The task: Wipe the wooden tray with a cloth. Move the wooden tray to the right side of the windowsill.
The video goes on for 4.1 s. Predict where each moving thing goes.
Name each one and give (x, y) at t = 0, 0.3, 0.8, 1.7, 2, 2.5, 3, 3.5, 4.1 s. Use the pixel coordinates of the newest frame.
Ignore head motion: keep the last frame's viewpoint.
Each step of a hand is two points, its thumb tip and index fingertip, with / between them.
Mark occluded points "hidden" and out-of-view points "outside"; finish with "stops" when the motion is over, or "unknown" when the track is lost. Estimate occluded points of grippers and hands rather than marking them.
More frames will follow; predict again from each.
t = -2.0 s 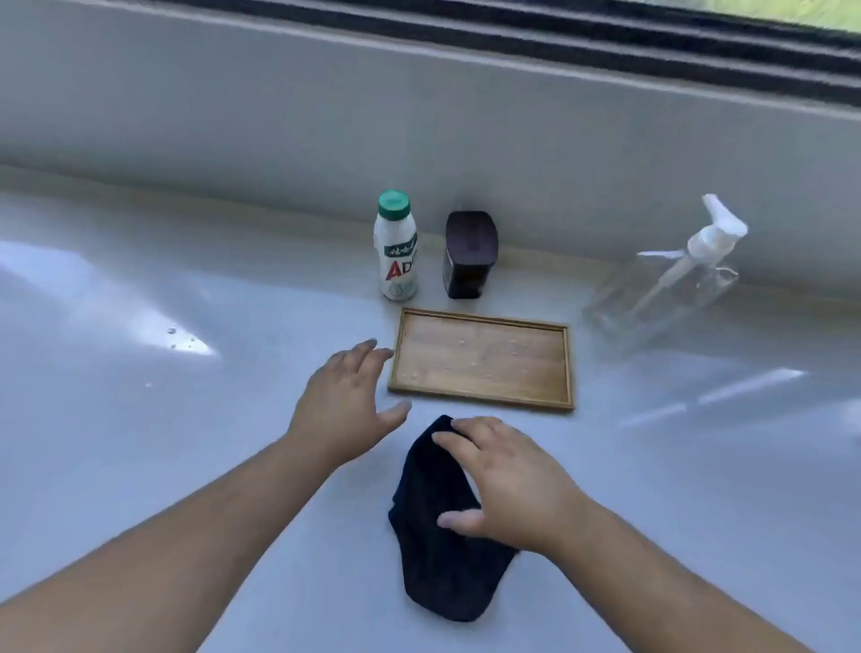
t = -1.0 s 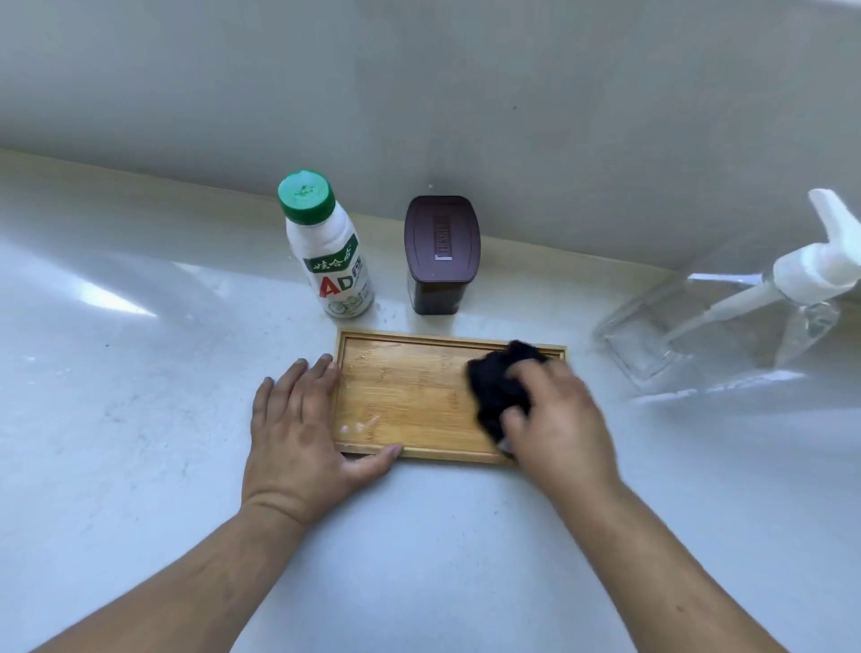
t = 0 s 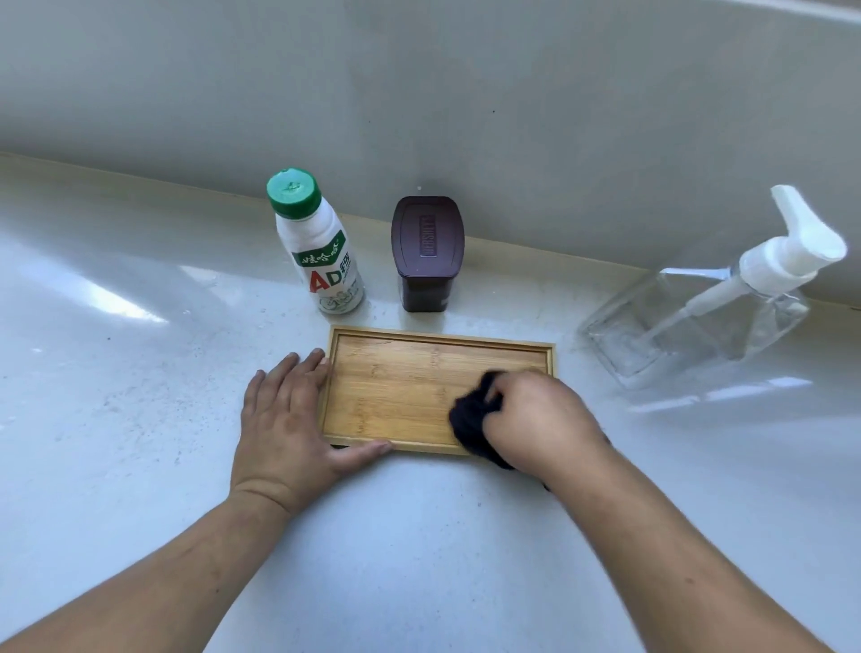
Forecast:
black cloth: (479, 419) (354, 396) (425, 430) (384, 589) stops
wooden tray: (439, 393) (439, 393) (439, 393) (441, 411) (463, 437) (824, 542) outside outside outside
left hand: (388, 440)/(323, 368) (366, 437)/(321, 365) (383, 444)/(326, 367) (323, 422)/(326, 377) (341, 462)/(353, 404) (804, 591)/(757, 516) outside outside (428, 536)/(388, 447)
right hand: (493, 412)/(484, 410) (369, 433)/(350, 410) (426, 483)/(412, 448) (560, 431)/(559, 431) (624, 468)/(585, 453) outside outside outside (739, 562)/(733, 492)

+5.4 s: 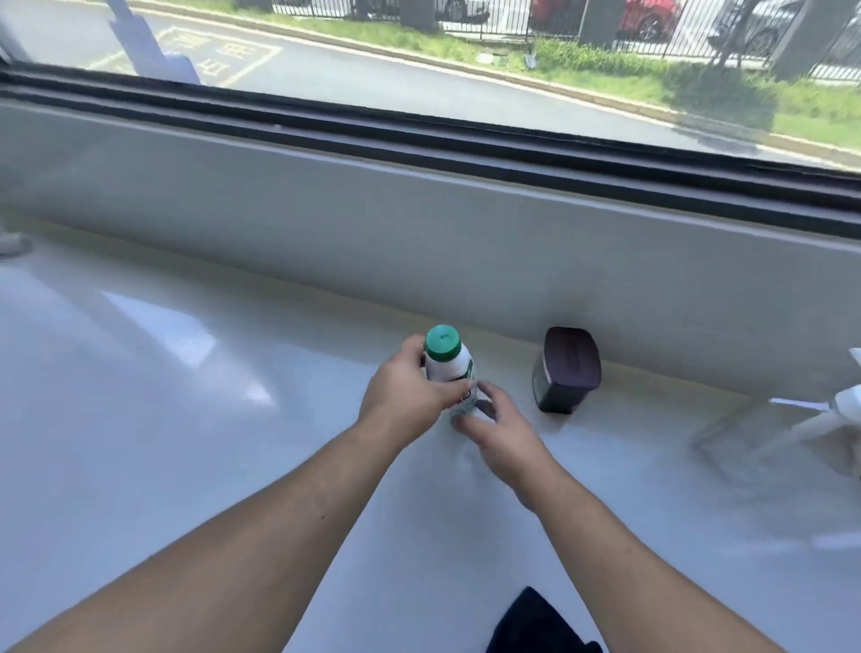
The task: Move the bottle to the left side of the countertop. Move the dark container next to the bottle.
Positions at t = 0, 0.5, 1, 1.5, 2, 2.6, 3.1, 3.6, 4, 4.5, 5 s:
white bottle with green cap: (451, 370) outside outside outside stops
dark purple container: (566, 370) (566, 370) (566, 370) (566, 370) (566, 370) (566, 370) (571, 372) (323, 397) outside outside outside
left hand: (471, 382)/(446, 353) outside unknown
right hand: (455, 416)/(473, 378) outside unknown

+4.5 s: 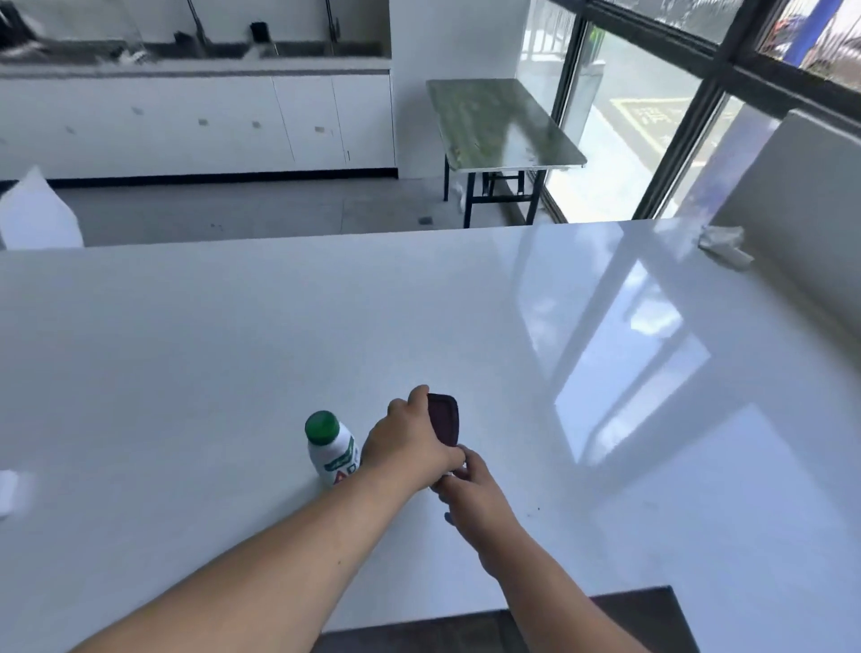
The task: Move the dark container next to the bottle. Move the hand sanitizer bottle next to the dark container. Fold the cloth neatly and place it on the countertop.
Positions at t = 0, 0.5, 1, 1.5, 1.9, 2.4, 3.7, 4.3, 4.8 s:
clear pump bottle: hidden hidden hidden hidden hidden hidden (542, 374) (689, 472) hidden
left hand: (459, 454)/(421, 388) (532, 445)/(495, 384) outside unknown
right hand: (435, 486)/(442, 452) (539, 480)/(560, 441) unknown

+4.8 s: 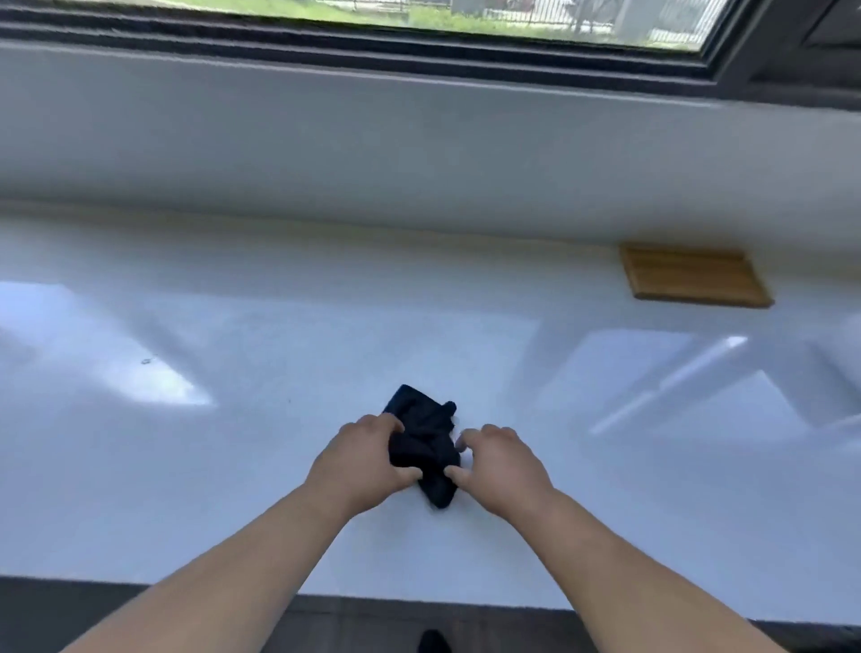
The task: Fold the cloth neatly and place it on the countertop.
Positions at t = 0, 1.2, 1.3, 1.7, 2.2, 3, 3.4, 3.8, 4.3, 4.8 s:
black cloth: (424, 442) (439, 77) (454, 79) (524, 87) (478, 120) (400, 99) (427, 134) (446, 100) (445, 76) outside
left hand: (414, 467)/(400, 429) (371, 55)/(370, 36) (412, 49)/(402, 31) outside outside outside outside/(326, 20) outside outside/(375, 22) outside
right hand: (448, 465)/(455, 445) outside outside outside (547, 109)/(476, 196) (465, 78)/(426, 136) (511, 18)/(516, 33) outside outside outside

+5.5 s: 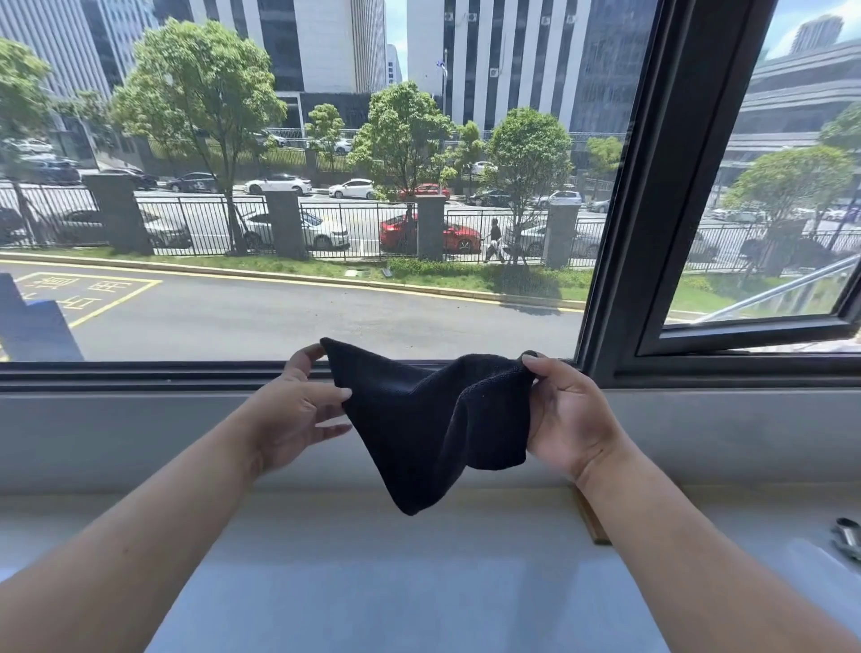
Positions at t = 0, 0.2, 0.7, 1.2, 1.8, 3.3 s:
black cloth: (430, 417) (441, 422) (418, 419) (414, 379) (432, 422) (425, 504)
left hand: (353, 398)/(349, 349) (370, 406)/(361, 341) (329, 358)/(332, 324) (362, 374)/(407, 428) (354, 400)/(360, 381) (397, 485)/(403, 489)
right hand: (516, 360)/(500, 359) (505, 358)/(475, 368) (503, 390)/(480, 401) (455, 295)/(442, 309) (508, 351)/(494, 367) (440, 474)/(426, 462)

